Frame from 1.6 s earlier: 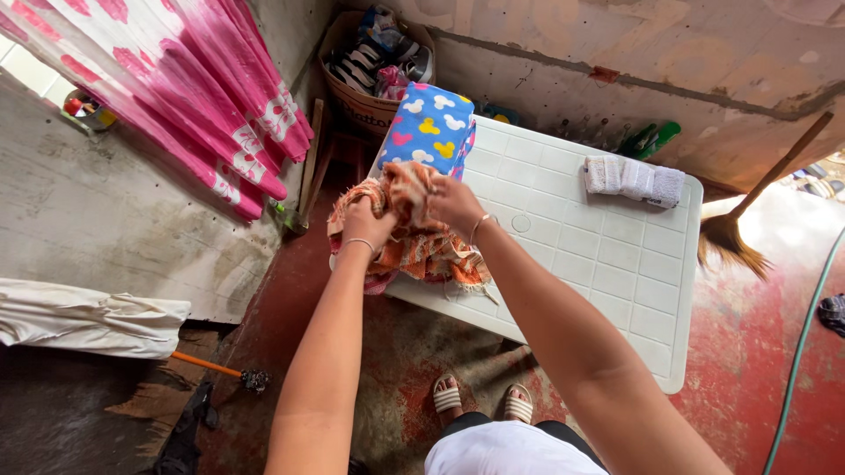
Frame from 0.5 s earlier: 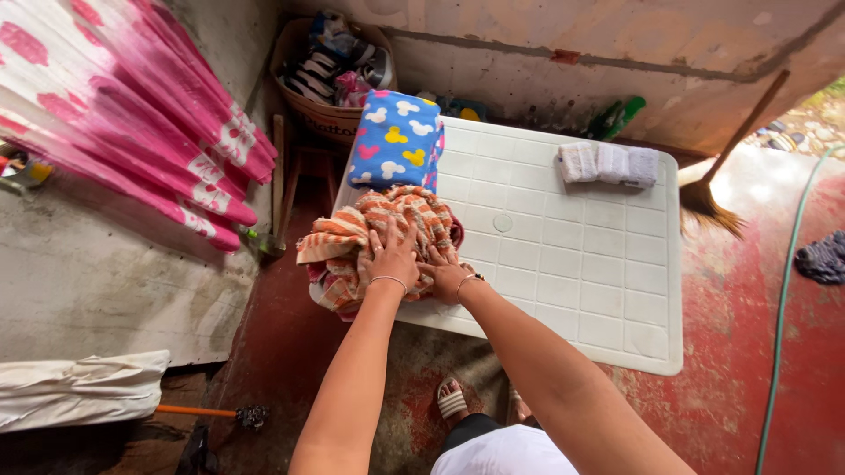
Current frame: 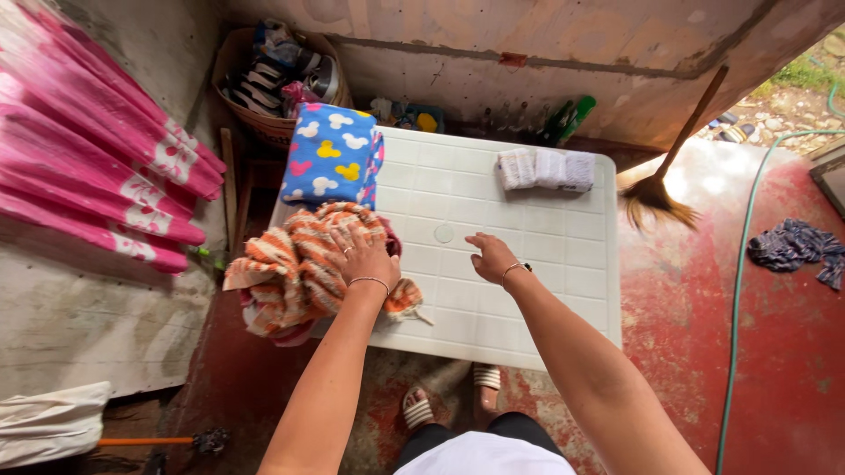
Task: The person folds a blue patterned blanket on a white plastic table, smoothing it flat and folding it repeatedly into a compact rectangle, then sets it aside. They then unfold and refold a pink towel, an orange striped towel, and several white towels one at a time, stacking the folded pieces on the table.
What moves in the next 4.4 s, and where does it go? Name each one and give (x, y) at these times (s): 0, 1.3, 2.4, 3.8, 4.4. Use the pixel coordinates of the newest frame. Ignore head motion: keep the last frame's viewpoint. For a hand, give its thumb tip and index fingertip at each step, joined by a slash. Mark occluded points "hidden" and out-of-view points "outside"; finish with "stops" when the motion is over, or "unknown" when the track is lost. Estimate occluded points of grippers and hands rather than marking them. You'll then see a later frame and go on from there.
orange striped towel: (314, 268) (310, 285) stops
white towel with blue marks: (516, 169) (509, 185) (487, 241) (357, 237) (351, 253)
left hand: (394, 261)/(376, 233) (497, 257)/(482, 232) (478, 227)/(478, 224) (273, 231)/(275, 236) (270, 238)/(270, 224)
right hand: (476, 257)/(467, 238) (514, 196)/(512, 196) (493, 235)/(479, 209) (419, 222)/(419, 217) (397, 229)/(401, 234)

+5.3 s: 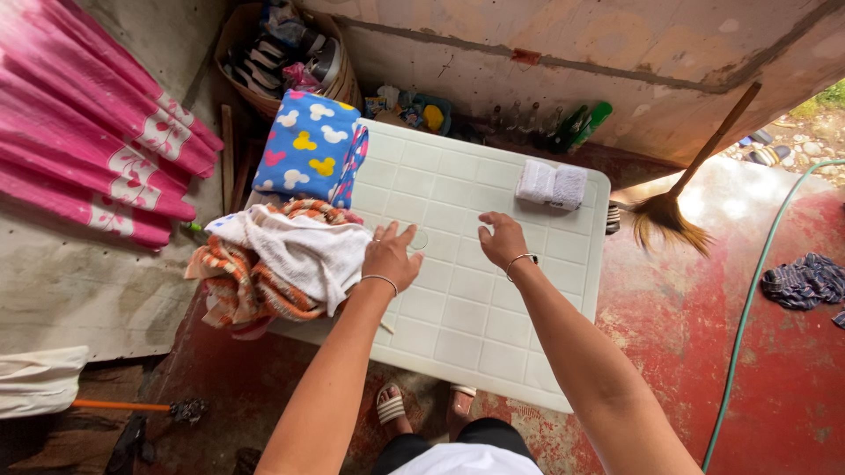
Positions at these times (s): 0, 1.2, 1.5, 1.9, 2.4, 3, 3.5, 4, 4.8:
white towel with black logo: (536, 182) (495, 223) (467, 235) (421, 232) (397, 246) (390, 242) (377, 238) (357, 233) (276, 243)
left hand: (420, 256)/(412, 225) (461, 251)/(451, 220) (449, 259)/(440, 224) (417, 241)/(402, 209) (375, 236)/(373, 219) (359, 225)/(361, 214) (311, 210)/(318, 216) (257, 212)/(264, 221) (313, 289)/(300, 246)
right hand: (482, 228)/(481, 219) (499, 230)/(498, 227) (484, 231)/(487, 220) (434, 230)/(434, 224) (394, 217)/(401, 220) (373, 209)/(378, 210) (404, 244)/(403, 232) (407, 210)/(414, 219) (394, 258)/(396, 257)

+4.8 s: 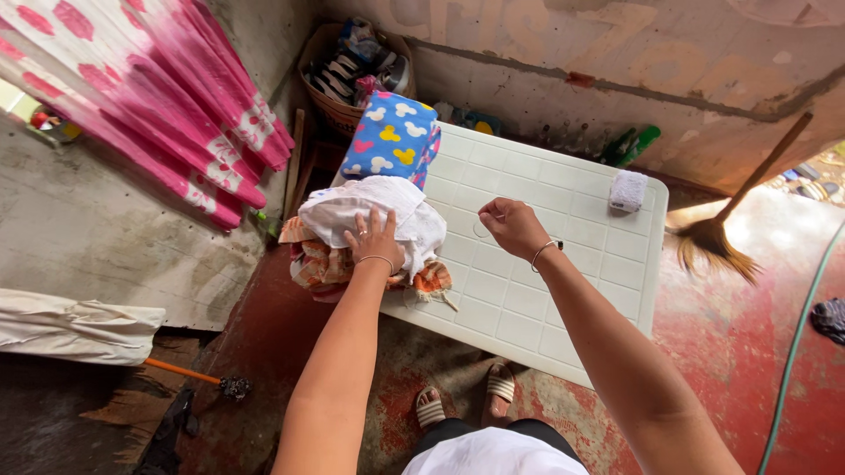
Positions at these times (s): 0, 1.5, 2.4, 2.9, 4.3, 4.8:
white towel with black logo: (627, 191) (611, 191) (550, 202) (519, 188) (461, 210) (462, 227)
left hand: (399, 248)/(389, 210) (540, 225)/(531, 198) (534, 211)/(515, 188) (506, 197)/(483, 175) (385, 175)/(378, 170) (419, 224)/(419, 217)
right hand: (482, 216)/(482, 218) (606, 208)/(612, 201) (567, 191)/(570, 191) (534, 186)/(520, 173) (510, 178)/(514, 180) (489, 242)/(490, 238)

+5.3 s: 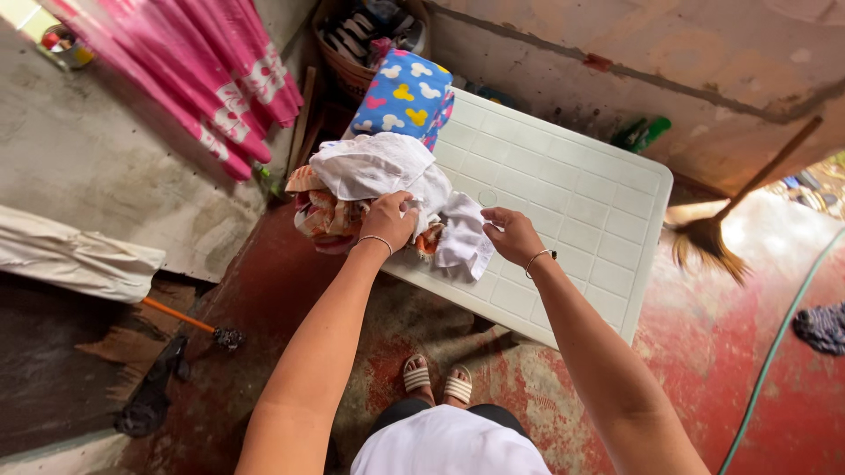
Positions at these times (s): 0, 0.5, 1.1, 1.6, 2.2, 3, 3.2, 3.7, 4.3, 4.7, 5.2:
orange striped towel: (337, 214) (337, 214) (324, 175) (331, 180) stops
white towel with blue marks: (425, 191) (425, 191) (357, 144) (376, 170) stops
white towel with black logo: (370, 165) (376, 163) (414, 161) (461, 161) (452, 170) (439, 192) (441, 187) (441, 183) (460, 161) (482, 161) (510, 80)
left hand: (413, 211)/(409, 198) (364, 203)/(345, 174) (372, 158)/(373, 149) (397, 191)/(400, 157) (372, 230)/(403, 203) (375, 225)/(405, 200) (378, 234)/(405, 200) (384, 219)/(397, 185) (459, 154)/(437, 122) (436, 112)/(440, 106) (452, 64)/(457, 55)
right hand: (485, 226)/(483, 214) (432, 205)/(435, 179) (360, 180)/(367, 127) (455, 144)/(460, 143) (421, 174)/(425, 150) (413, 203)/(418, 183) (413, 198)/(418, 180) (423, 178)/(429, 178) (455, 129)/(458, 139) (482, 129)/(481, 129) (532, 50)/(532, 43)

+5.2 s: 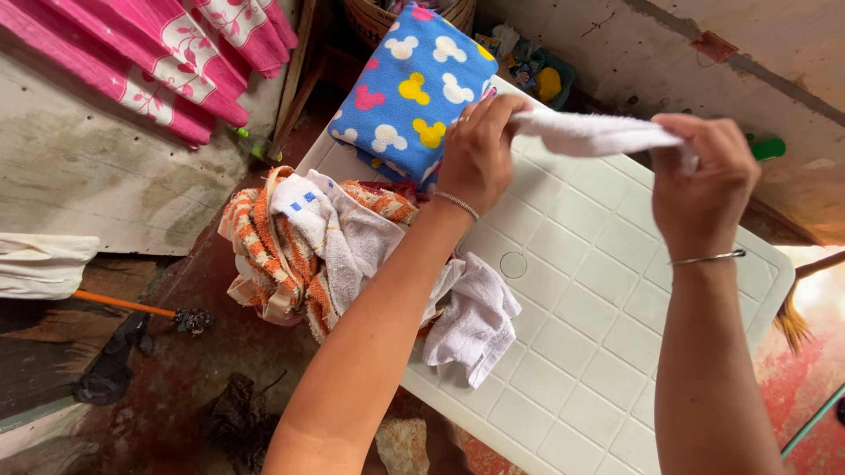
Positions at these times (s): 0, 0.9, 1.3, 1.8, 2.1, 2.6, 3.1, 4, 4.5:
white towel with black logo: (594, 135) (518, 200) (524, 207) (558, 233) (573, 245) (582, 259) (598, 287) (602, 316) (619, 344)
left hand: (507, 126)/(518, 112) (502, 257)/(488, 203) (503, 256)/(487, 204) (524, 285)/(511, 229) (525, 300)/(523, 251) (522, 293)/(531, 249) (559, 355)/(562, 308) (545, 342)/(549, 318) (563, 411)/(572, 397)
right hand: (657, 136)/(663, 127) (505, 232)/(525, 191) (522, 213)/(548, 180) (548, 241)/(588, 218) (564, 258)/(608, 240) (581, 286)/(628, 272) (595, 316)/(646, 311) (638, 414)/(646, 372) (640, 440)/(642, 420)

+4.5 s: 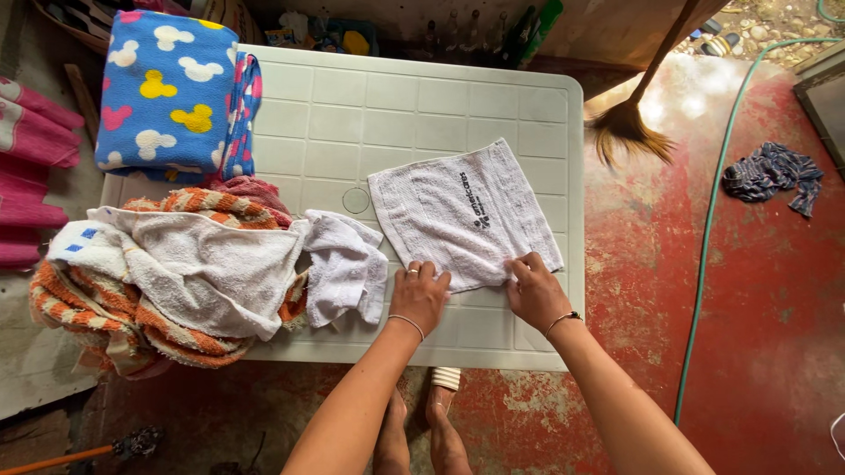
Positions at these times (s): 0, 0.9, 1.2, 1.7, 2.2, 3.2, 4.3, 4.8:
white towel with black logo: (462, 218) (490, 247) (492, 244) (488, 245) (487, 244) (436, 261) (436, 261) (454, 250)
white towel with black logo: (343, 268) (343, 268) (343, 268) (343, 268) (343, 268) (220, 236) (162, 243) (162, 243)
left hand: (442, 296)/(444, 281) (428, 311)/(428, 304) (426, 276)/(423, 282) (428, 272)/(417, 281) (422, 268)/(396, 256) (173, 223)/(152, 190) (377, 280)/(358, 255) (384, 271)/(373, 279)
right hand: (512, 283)/(507, 267) (575, 290)/(578, 286) (565, 245)/(566, 246) (555, 239)/(565, 242) (547, 251)/(564, 245) (389, 280)/(400, 243) (471, 258)/(483, 239) (531, 281)/(532, 286)

